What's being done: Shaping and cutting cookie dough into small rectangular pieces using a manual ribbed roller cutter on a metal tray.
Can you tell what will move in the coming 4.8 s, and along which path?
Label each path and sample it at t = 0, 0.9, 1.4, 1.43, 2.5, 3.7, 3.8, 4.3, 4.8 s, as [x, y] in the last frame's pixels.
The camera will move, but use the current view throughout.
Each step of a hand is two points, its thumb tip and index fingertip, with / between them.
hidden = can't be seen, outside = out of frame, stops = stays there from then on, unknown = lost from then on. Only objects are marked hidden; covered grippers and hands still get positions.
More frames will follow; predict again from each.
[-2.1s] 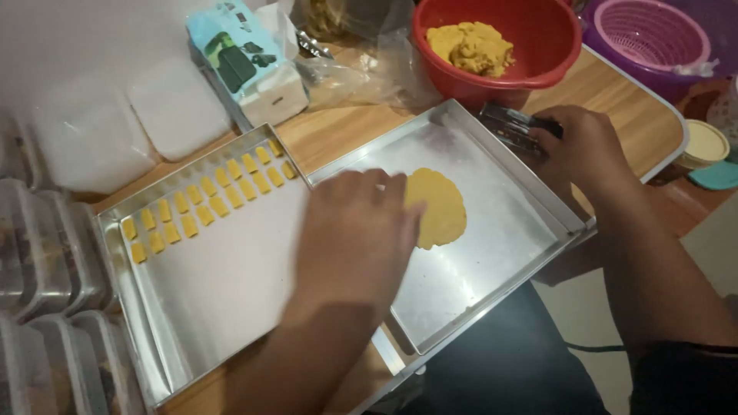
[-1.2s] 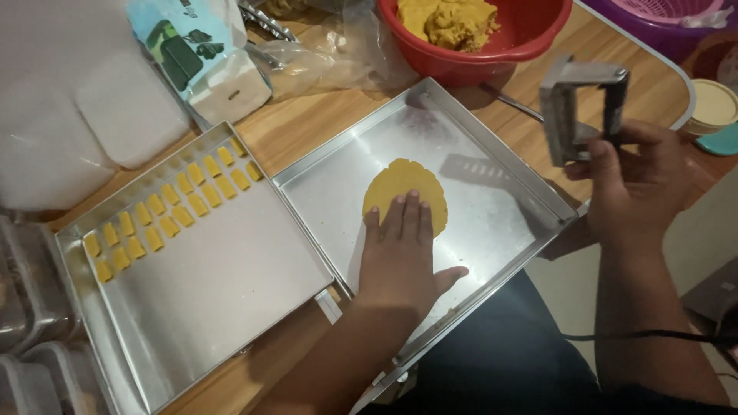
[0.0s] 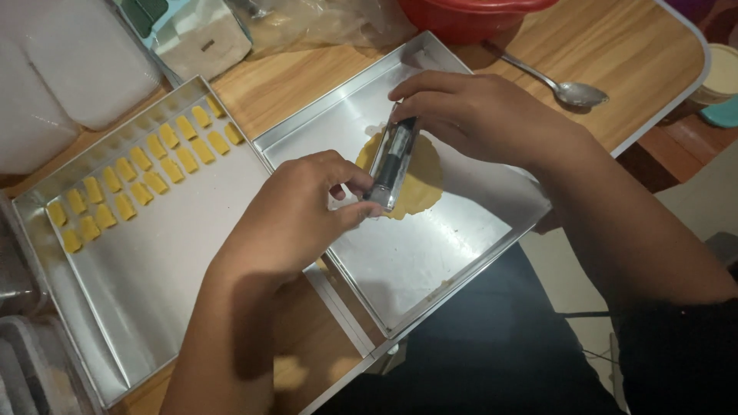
metal dough cutter with black handle: [392, 164] [488, 96] [398, 174] [397, 174] [405, 166] [394, 170] [394, 171] [390, 169] [417, 163]
square metal tray with flat dough disc: [404, 184] [426, 188] [414, 184] stops
left hand: [382, 210]/[376, 187] [455, 311]/[470, 304] [357, 212]/[354, 202] [357, 213]/[355, 202] [354, 186]/[348, 146] [352, 204]/[346, 162] [358, 206]/[347, 164] [396, 223]/[378, 194] [382, 214]/[397, 196]
right hand: [418, 120]/[397, 119] [537, 73]/[536, 49] [435, 139]/[397, 130] [433, 138]/[396, 131] [449, 162]/[441, 139] [451, 159]/[436, 143] [454, 157]/[438, 141] [422, 132]/[402, 122] [431, 122]/[398, 125]

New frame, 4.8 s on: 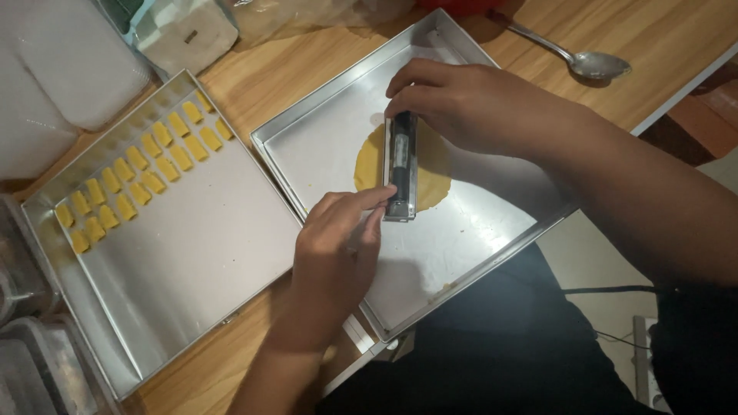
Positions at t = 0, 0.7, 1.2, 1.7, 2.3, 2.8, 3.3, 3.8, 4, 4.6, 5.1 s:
metal dough cutter with black handle: [401, 161] [397, 160] [448, 152] stops
square metal tray with flat dough disc: [412, 173] [412, 173] [412, 173] [417, 169] [475, 177] [499, 174] [474, 174] [456, 176] [451, 168] [430, 161] [434, 159]
square metal tray with cut dough pieces: [159, 233] [159, 233] [159, 233] [159, 233] [159, 233] [159, 233] [159, 233] [159, 233] [159, 233] [167, 235] [176, 231]
metal spoon: [568, 55] [568, 55] [568, 55] [568, 55] [568, 55] [568, 55] [568, 55] [568, 55] [624, 86] [609, 86] [613, 91]
left hand: [376, 211]/[390, 191] [370, 211]/[383, 190] [369, 215]/[372, 181] [289, 191]/[279, 178] [275, 205]/[277, 204] [434, 322]/[384, 283] [454, 316]/[417, 298] [435, 312]/[393, 286] [415, 300]/[383, 277] [359, 257]/[349, 249] [268, 300]/[283, 302]
right hand: [429, 107]/[393, 112] [427, 103]/[388, 109] [442, 66]/[402, 54] [513, 100]/[513, 85] [590, 143]/[589, 112] [616, 197]/[614, 146] [575, 228]/[627, 150] [693, 140]/[697, 111] [676, 109]/[650, 100] [554, 218]/[548, 165] [497, 244]/[488, 250]

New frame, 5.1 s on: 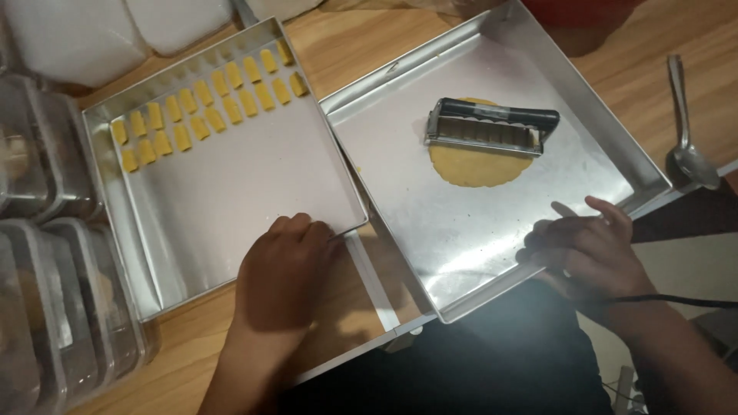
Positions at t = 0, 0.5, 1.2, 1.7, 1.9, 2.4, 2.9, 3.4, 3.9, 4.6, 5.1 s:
metal dough cutter with black handle: [489, 128] [489, 128] [474, 121] [479, 123] [475, 124] [475, 126] [475, 125] [475, 126] [480, 122] [477, 125] [476, 128]
square metal tray with flat dough disc: [487, 159] [471, 150] [460, 151] stops
left hand: [300, 256]/[316, 260] [314, 265]/[324, 274] [405, 121]/[424, 82] [403, 115]/[429, 91] [400, 114]/[428, 93] [399, 113]/[427, 90] [400, 112]/[428, 88] [399, 113]/[427, 88] [422, 106]/[450, 94] [430, 121]/[454, 93] [428, 121]/[454, 102]
right hand: [530, 255]/[521, 258] [502, 256]/[493, 249] [529, 134]/[528, 108] [534, 131]/[530, 108] [531, 126]/[528, 106] [531, 129]/[528, 111] [531, 129]/[532, 108] [530, 132]/[530, 112] [558, 135]/[523, 107] [545, 145]/[514, 109] [529, 133]/[508, 116]

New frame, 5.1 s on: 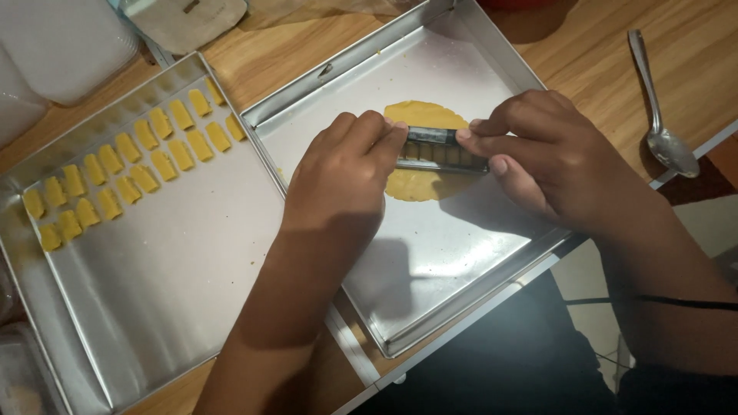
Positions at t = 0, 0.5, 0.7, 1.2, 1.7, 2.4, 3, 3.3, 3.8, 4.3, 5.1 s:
metal dough cutter with black handle: [434, 149] [431, 152] [430, 151] [420, 152] [412, 172] [406, 173] [404, 168] [407, 153] [405, 152] stops
left hand: [377, 154]/[402, 130] [376, 157]/[398, 135] [383, 155]/[399, 134] [409, 190]/[412, 157] [489, 285]/[494, 284] [487, 299]/[504, 293] [489, 299]/[502, 293] [493, 308]/[502, 299] [493, 313]/[502, 307] [489, 310]/[499, 302] [487, 323]/[496, 313]
right hand: [491, 158]/[465, 139] [487, 158]/[461, 144] [486, 156]/[460, 144] [446, 136]/[457, 138] [333, 121]/[330, 116] [329, 140]/[326, 96] [346, 105]/[370, 125] [398, 147]/[426, 147] [391, 154]/[421, 137] stops

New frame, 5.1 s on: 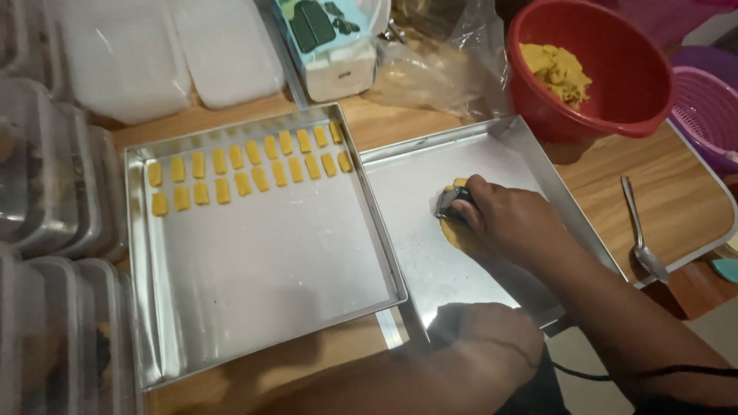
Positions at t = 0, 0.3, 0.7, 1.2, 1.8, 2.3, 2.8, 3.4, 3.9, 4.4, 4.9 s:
metal dough cutter with black handle: [467, 207] [471, 207] [472, 206] [475, 213] [464, 210] [466, 208] [475, 196] [694, 183] [705, 237] [633, 195] [582, 178]
left hand: [517, 359]/[518, 357] [519, 355]/[519, 358] [509, 358]/[511, 363] [521, 359]/[521, 362] [518, 352]/[522, 352] [516, 352]/[518, 357] [498, 369]/[509, 367] [502, 356]/[510, 347] [496, 362]/[504, 352] [490, 363]/[499, 349] [487, 362]/[494, 350]
right hand: [459, 208]/[479, 202] [463, 211]/[470, 188] [465, 213]/[471, 186] [506, 185]/[476, 185] [462, 208]/[479, 204] [464, 204]/[482, 201] [482, 189]/[495, 187] outside/[688, 172] [721, 219]/[680, 180] [649, 171]/[643, 149] [577, 159]/[567, 165]

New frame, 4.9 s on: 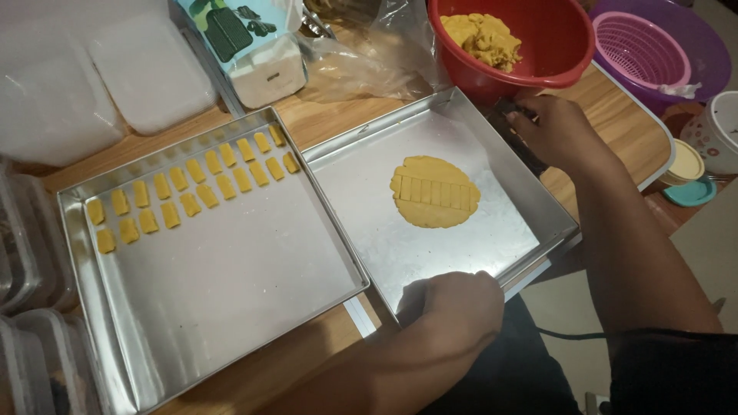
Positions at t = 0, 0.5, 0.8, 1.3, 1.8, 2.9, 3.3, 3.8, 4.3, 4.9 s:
metal dough cutter with black handle: [521, 133] [542, 132] [542, 132] [542, 132] [542, 132] [542, 132] [542, 132] [542, 132] [542, 132] hidden
metal spoon: [580, 176] [586, 173] [583, 163] [591, 206] [559, 241] [571, 224] [579, 218] [602, 178] [488, 68] [473, 94]
left hand: [463, 325]/[470, 313] [466, 329]/[472, 315] [463, 337]/[468, 317] [534, 246]/[515, 259] [528, 222]/[526, 209] [495, 202]/[490, 200] [494, 202]/[489, 202] [506, 217]/[493, 200] [451, 254]/[432, 257] [455, 261]/[436, 268]
right hand: [513, 115]/[507, 123] [579, 165]/[588, 177] [590, 169]/[589, 169] [596, 218]/[592, 209] [561, 258]/[554, 238] [665, 223]/[612, 217] [711, 208]/[624, 206] [588, 175]/[557, 177] [468, 88]/[458, 112] [467, 114]/[445, 127]

